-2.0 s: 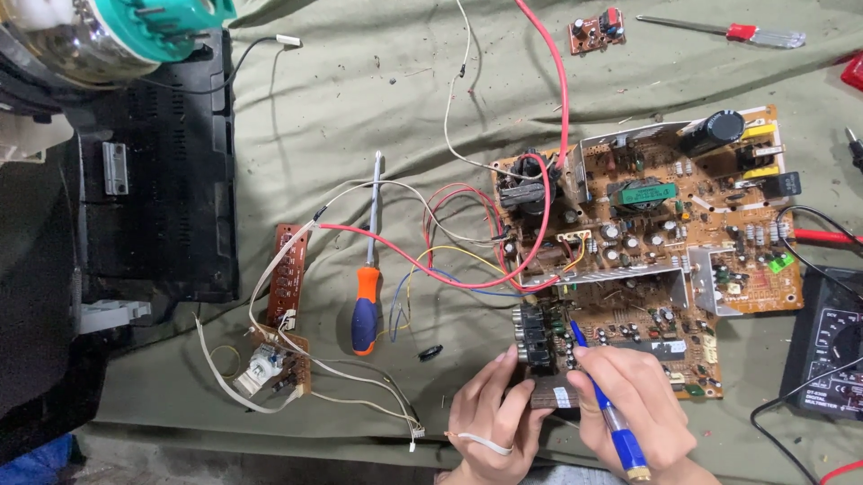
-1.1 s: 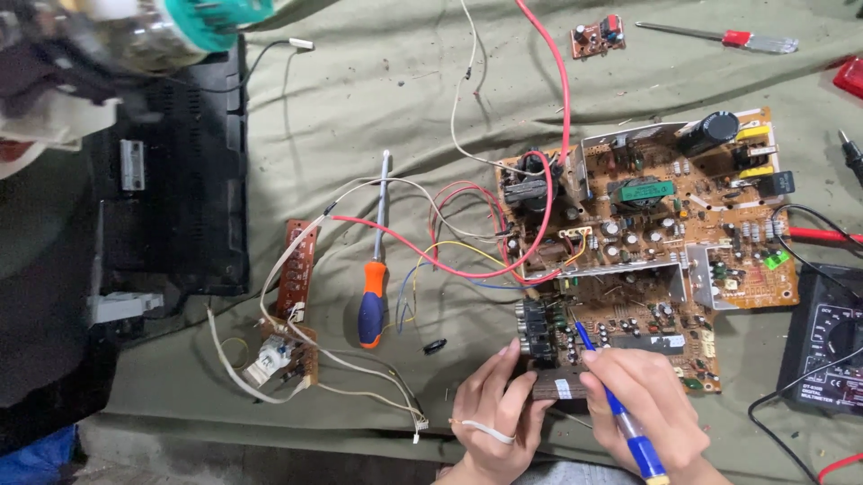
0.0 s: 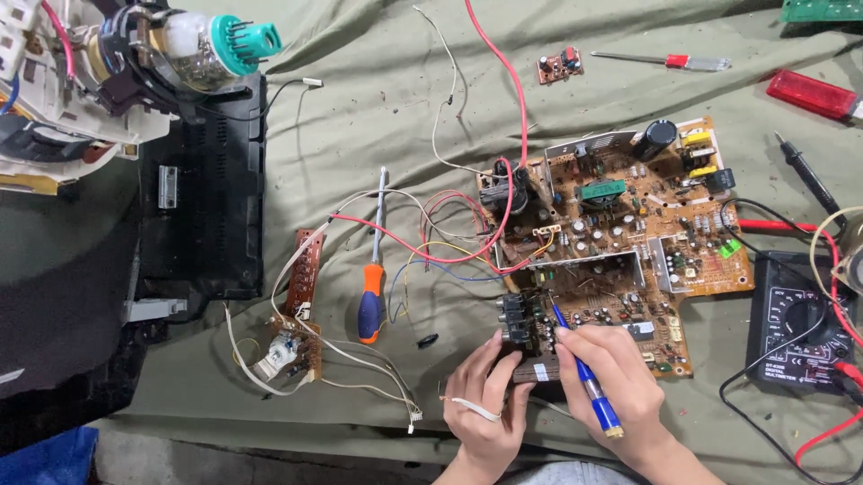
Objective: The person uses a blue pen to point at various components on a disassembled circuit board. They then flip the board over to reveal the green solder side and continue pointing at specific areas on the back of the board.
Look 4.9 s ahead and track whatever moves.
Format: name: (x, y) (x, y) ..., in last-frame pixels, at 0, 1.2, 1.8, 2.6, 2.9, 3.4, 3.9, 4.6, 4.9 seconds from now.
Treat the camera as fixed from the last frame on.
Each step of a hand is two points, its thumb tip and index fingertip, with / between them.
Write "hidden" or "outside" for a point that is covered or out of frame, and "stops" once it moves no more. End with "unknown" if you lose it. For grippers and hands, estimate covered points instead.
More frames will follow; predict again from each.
blue pen-shaped tool: (587, 373) (580, 372) (582, 367) (578, 367) (577, 367) (577, 367) (594, 370) (596, 361) (596, 357)
large TV circuit board: (614, 251) (609, 250) (611, 249) (606, 248) (605, 248) (605, 249) (605, 253) (603, 266) (602, 266)
right hand: (562, 348)/(562, 339) (557, 347)/(557, 338) (558, 347)/(558, 337) (555, 343)/(555, 332) (553, 343)/(556, 335) (555, 342)/(558, 339) (572, 351)/(571, 340) (577, 340)/(582, 333) (574, 340)/(582, 330)

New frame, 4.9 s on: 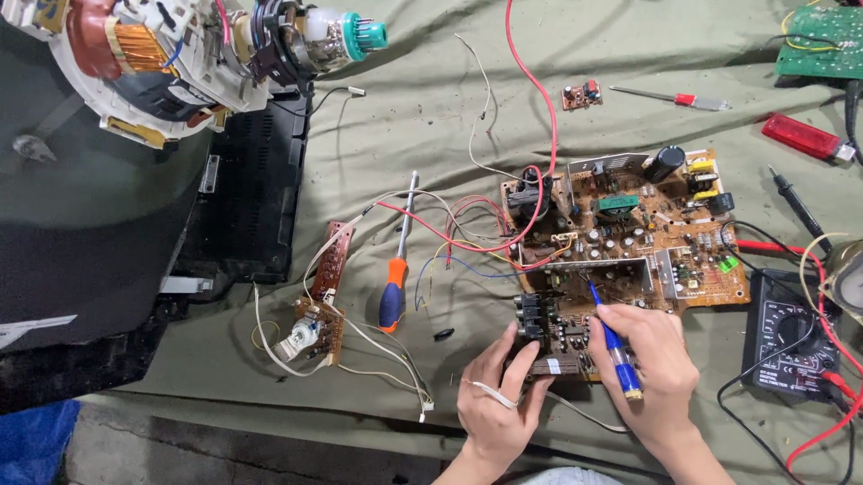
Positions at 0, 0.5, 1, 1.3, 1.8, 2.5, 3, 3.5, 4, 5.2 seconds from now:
blue pen-shaped tool: (612, 341) (610, 342) (610, 349) (604, 348) (602, 347) (605, 345) (608, 345) (649, 356) (661, 362) outside
large TV circuit board: (619, 261) (618, 260) (622, 260) (622, 259) (620, 259) (625, 256) (625, 256) (636, 254) (639, 254) (658, 311)
white connector cable: (496, 393) (495, 392) (497, 394) (498, 394) (497, 391) (499, 391) (500, 392) (501, 392) (502, 394) outside
left hand: (545, 375)/(535, 344) (543, 372)/(534, 349) (544, 370)/(537, 348) (543, 371)/(537, 348) (543, 369)/(537, 348) (545, 369)/(538, 347) (546, 368)/(538, 348) (549, 368)/(542, 347) (552, 371)/(542, 346) outside
right hand: (592, 326)/(600, 316) (591, 325)/(597, 317) (590, 330)/(597, 326) (584, 332)/(589, 325) (582, 328)/(587, 321) (585, 327)/(586, 321) (589, 327)/(590, 322) (630, 327)/(641, 329) (644, 336)/(651, 339) outside/(613, 479)

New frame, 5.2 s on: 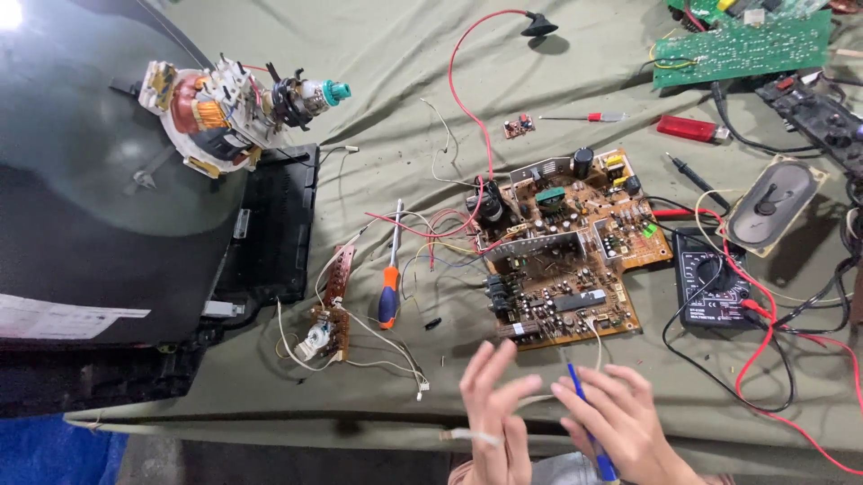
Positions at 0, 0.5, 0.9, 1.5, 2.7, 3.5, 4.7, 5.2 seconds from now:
blue pen-shaped tool: (591, 424) (597, 415) (615, 412) (725, 384) (735, 349) (817, 291) (637, 382) (640, 347)
large TV circuit board: (566, 247) (566, 247) (566, 247) (556, 256) (559, 242) (558, 242) (563, 264) (563, 260)
white connector cable: (533, 400) (546, 426) (516, 397) (612, 381) (640, 332) (677, 322) (503, 434) (478, 367)
left hand: (513, 420)/(540, 380) (468, 394)/(502, 368) (377, 384)/(404, 369) (523, 332)/(521, 321) (534, 331)/(530, 316) (505, 333)/(501, 320) (496, 380)/(463, 338) (527, 372)/(490, 308)
right hand: (567, 417)/(558, 388) (572, 397)/(569, 392) (591, 396)/(588, 390) (701, 356)/(707, 371) (721, 351)/(701, 355) (790, 344)/(817, 352) (621, 366)/(599, 332) (620, 334)/(633, 306)

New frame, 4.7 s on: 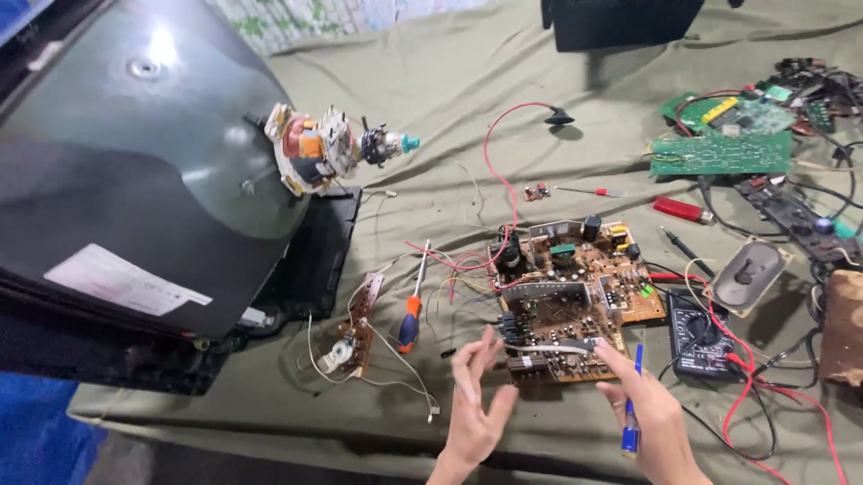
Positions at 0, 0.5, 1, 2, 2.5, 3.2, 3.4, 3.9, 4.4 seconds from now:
blue pen-shaped tool: (632, 401) (635, 383) (676, 365) (649, 246) (679, 270) (678, 267) (681, 265) (676, 266) (671, 303)
large TV circuit board: (573, 296) (573, 295) (560, 292) (558, 212) (553, 256) (567, 258) (571, 255) (571, 252) (562, 255)
white connector cable: (546, 349) (518, 157) stops
left hand: (512, 385)/(487, 347) (537, 390)/(509, 327) (512, 368)/(476, 299) (467, 217)/(486, 191) (438, 185)/(450, 196) (465, 206)/(472, 202) (473, 241)/(481, 234) (500, 301)/(484, 277) (481, 292)/(469, 264)
right hand: (619, 390)/(602, 353) (618, 370)/(630, 347) (653, 326)/(645, 340) (649, 230)/(636, 213) (671, 273)/(669, 247) (657, 254)/(681, 281) (657, 248)/(685, 282) (656, 250)/(671, 284) (645, 281)/(657, 314)

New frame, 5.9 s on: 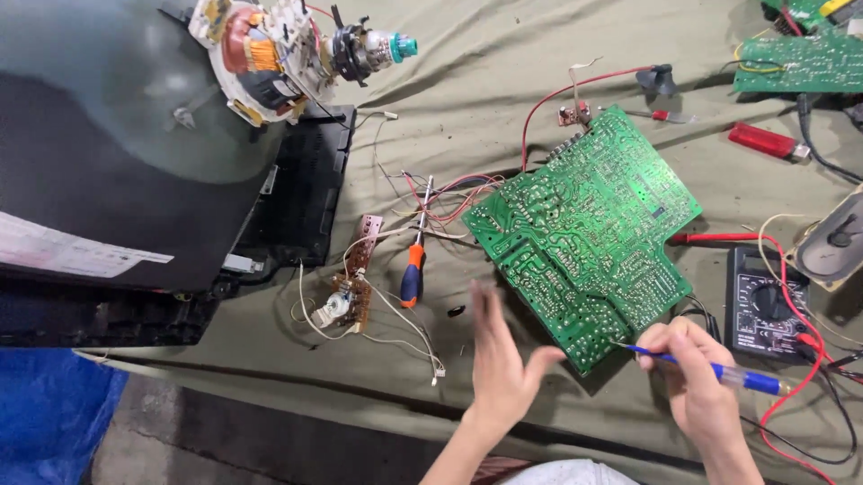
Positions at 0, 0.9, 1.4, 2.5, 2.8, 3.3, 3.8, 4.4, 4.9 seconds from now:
blue pen-shaped tool: (708, 369) (649, 352) (614, 329) (589, 366) (590, 369) (591, 370) (593, 369) stops
large TV circuit board: (588, 236) (577, 215) (582, 214) stops
left hand: (560, 352)/(488, 291) (581, 359)/(518, 277) (571, 352)/(514, 268) stops
right hand: (674, 335)/(656, 354) (604, 322)/(619, 331) (568, 297)/(589, 301) (564, 335)/(574, 347) (563, 337)/(573, 349) (563, 336)/(573, 348) (564, 335)/(577, 347) stops

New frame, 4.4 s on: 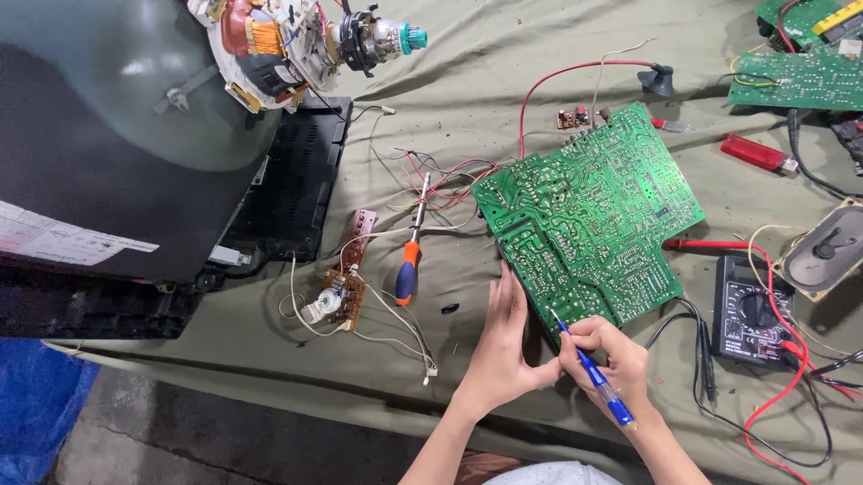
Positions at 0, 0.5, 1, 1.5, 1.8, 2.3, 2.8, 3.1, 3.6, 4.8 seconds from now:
right hand: (564, 337)/(581, 353) (565, 335)/(581, 350) (564, 335)/(578, 347) (561, 334)/(572, 344) (563, 335)/(580, 350) (562, 337)/(580, 353) (558, 337)/(573, 349) (557, 337)/(566, 344) (559, 336)/(575, 351) (558, 335)/(572, 348)

